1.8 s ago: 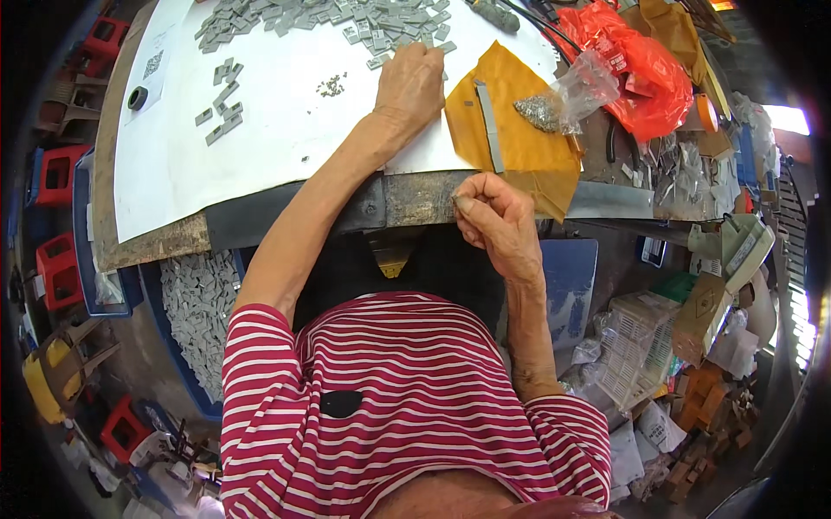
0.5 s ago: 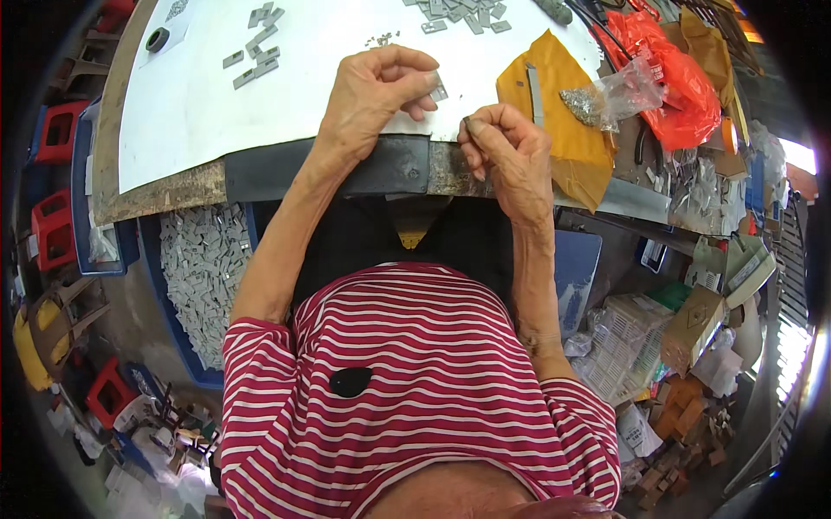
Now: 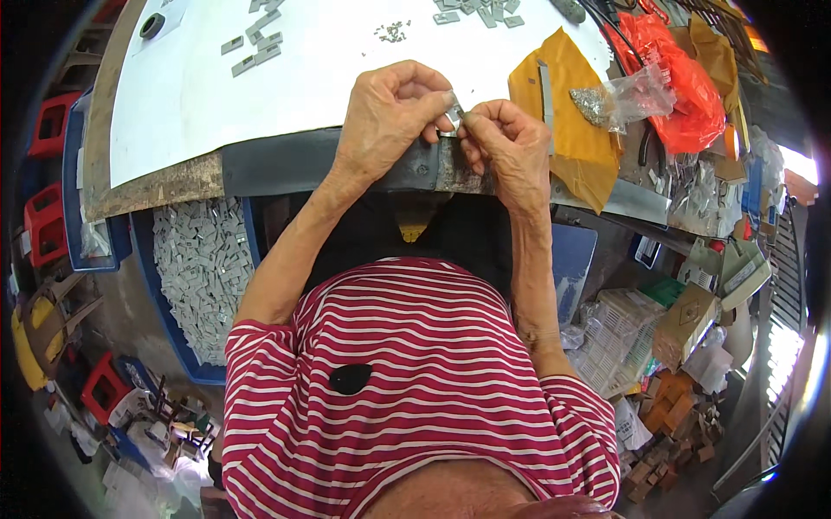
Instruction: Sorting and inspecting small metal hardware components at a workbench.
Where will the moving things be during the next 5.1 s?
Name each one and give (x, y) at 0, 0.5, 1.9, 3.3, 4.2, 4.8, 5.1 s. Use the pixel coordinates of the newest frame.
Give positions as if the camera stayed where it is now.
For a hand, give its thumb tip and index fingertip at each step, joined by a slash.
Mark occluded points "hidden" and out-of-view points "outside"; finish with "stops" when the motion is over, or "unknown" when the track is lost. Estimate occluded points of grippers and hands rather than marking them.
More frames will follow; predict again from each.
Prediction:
small gray rectangular plate: (453, 113) (453, 113) (423, 107) (261, 74) (254, 81) stops
left hand: (451, 97)/(450, 91) (445, 98)/(446, 93) (414, 110)/(418, 91) (248, 89)/(245, 74) (429, 20)/(429, 9) (434, 25)/(429, 14) (436, 28)/(431, 18)
right hand: (471, 114)/(467, 123) (467, 111)/(464, 117) (445, 99)/(435, 98) (536, 87)/(539, 84) (544, 92)/(546, 94) (545, 95)/(540, 102) (535, 100)/(532, 103)

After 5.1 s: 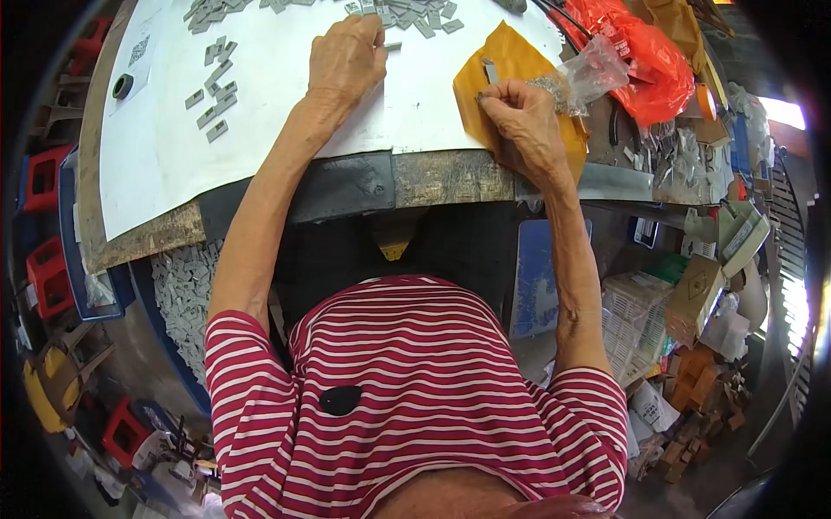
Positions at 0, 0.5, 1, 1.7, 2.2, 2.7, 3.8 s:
small gray rectangular plate: (391, 48) (415, 55) (432, 84) (417, 108) (431, 117) (425, 134) (422, 141)
tiny metal clip: (479, 96) (496, 98) (478, 113) (450, 116) (448, 121) (437, 134) hidden
left hand: (379, 49)/(372, 40) (402, 59)/(398, 54) (425, 97)/(428, 78) (417, 104)/(422, 97) (426, 109)/(427, 106) (417, 127)/(420, 123) (414, 132)/(422, 128)
right hand: (486, 100)/(484, 104) (506, 100)/(499, 103) (491, 107)/(483, 113) (459, 109)/(452, 112) (459, 118)/(453, 115) (445, 133)/(441, 132) (431, 135)/(427, 134)

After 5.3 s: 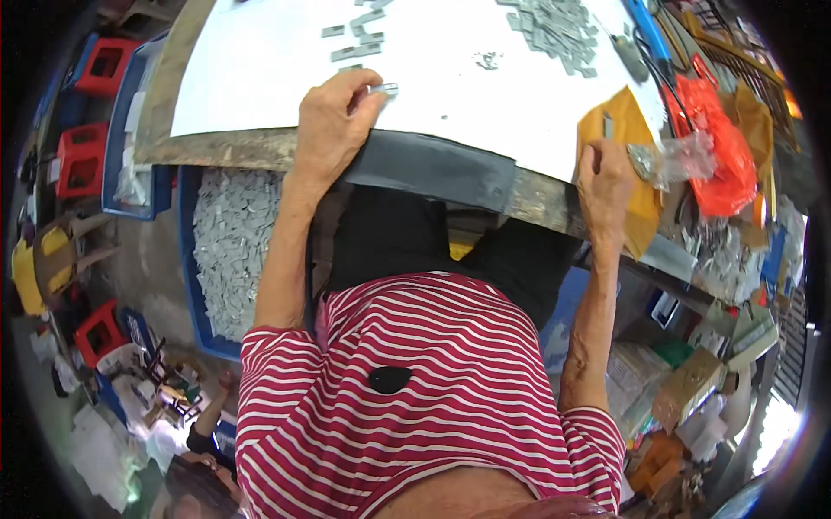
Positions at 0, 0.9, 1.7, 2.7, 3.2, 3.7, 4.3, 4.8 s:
small gray rectangular plate: (384, 90) (344, 80) (351, 82) stops
tiny metal clip: hidden (589, 146) (561, 149) (555, 152) (554, 157) (567, 161) (595, 187) (590, 193)
left hand: (383, 95)/(378, 82) (341, 88)/(339, 75) (556, 150)/(560, 141) (549, 146)/(537, 160) (552, 148)/(542, 160) (564, 144)/(547, 149) (581, 73)/(583, 73) (581, 86)/(584, 83)
right hand: (592, 149)/(594, 147) (597, 149)/(587, 145) (575, 151)/(562, 153) (572, 149)/(563, 160) (569, 151)/(563, 167) (579, 156)/(569, 168) (607, 185)/(600, 190) (600, 190)/(594, 195)

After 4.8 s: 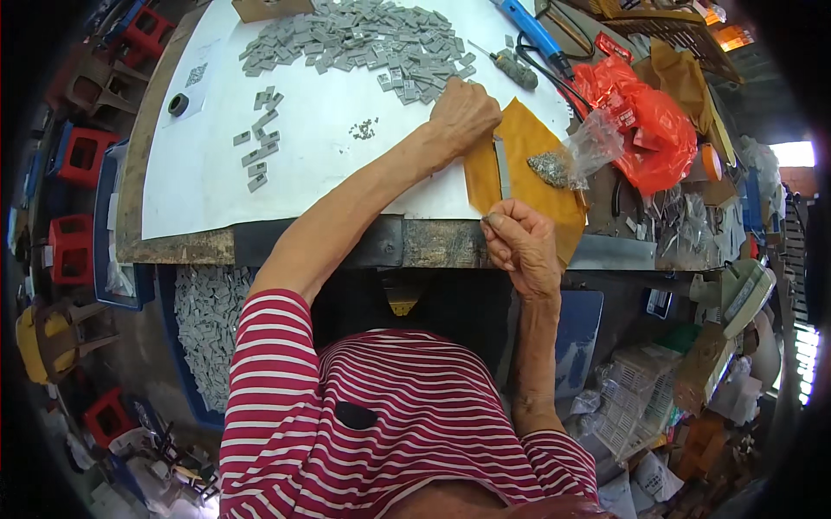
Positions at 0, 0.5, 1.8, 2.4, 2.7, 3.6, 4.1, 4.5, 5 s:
small gray rectangular plate: hidden (454, 157) (432, 213) (428, 220) (426, 219) (423, 219) (416, 221) (405, 222) (402, 218)
tiny metal clip: (484, 221) (483, 200) (440, 212) (436, 219) (433, 217) (429, 218) hidden hidden hidden
left hand: (471, 116)/(474, 112) (451, 143)/(447, 142) (421, 206)/(428, 204) (422, 227)/(427, 216) (419, 228)/(421, 218) (418, 229)/(412, 214) (413, 234)/(410, 216) (405, 235)/(405, 216) (401, 231)/(397, 212)
right hand: (494, 214)/(490, 220) (490, 197)/(486, 200) (447, 210)/(443, 214) (445, 212)/(442, 221) (448, 210)/(438, 213) (441, 213)/(433, 214) (433, 214)/(427, 216) (417, 215)/(419, 218) (415, 211)/(414, 214)

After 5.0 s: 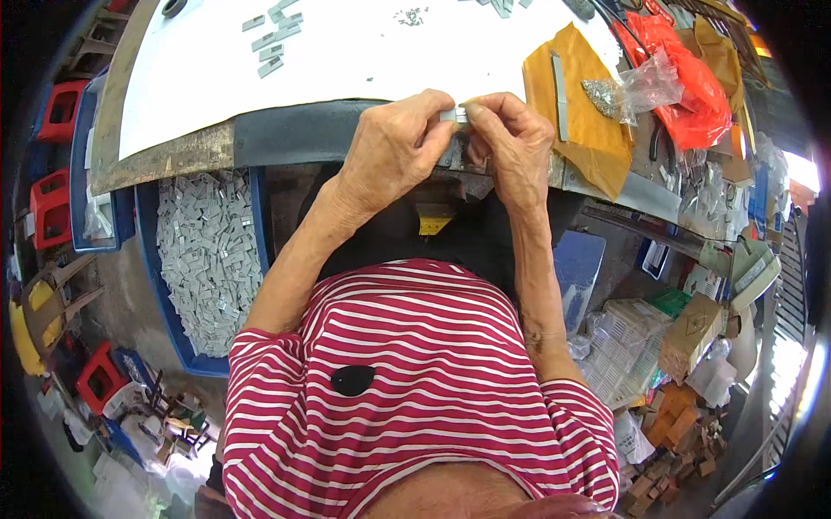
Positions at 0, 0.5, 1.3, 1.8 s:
small gray rectangular plate: (454, 114) (446, 108) (339, 41) (322, 45)
left hand: (452, 129)/(450, 107) (437, 119)/(436, 105) (341, 46)/(331, 38) (320, 52)/(311, 40)
right hand: (473, 108)/(468, 112) (466, 101)/(457, 102) (468, 99)/(455, 98) (492, 124)/(479, 119)

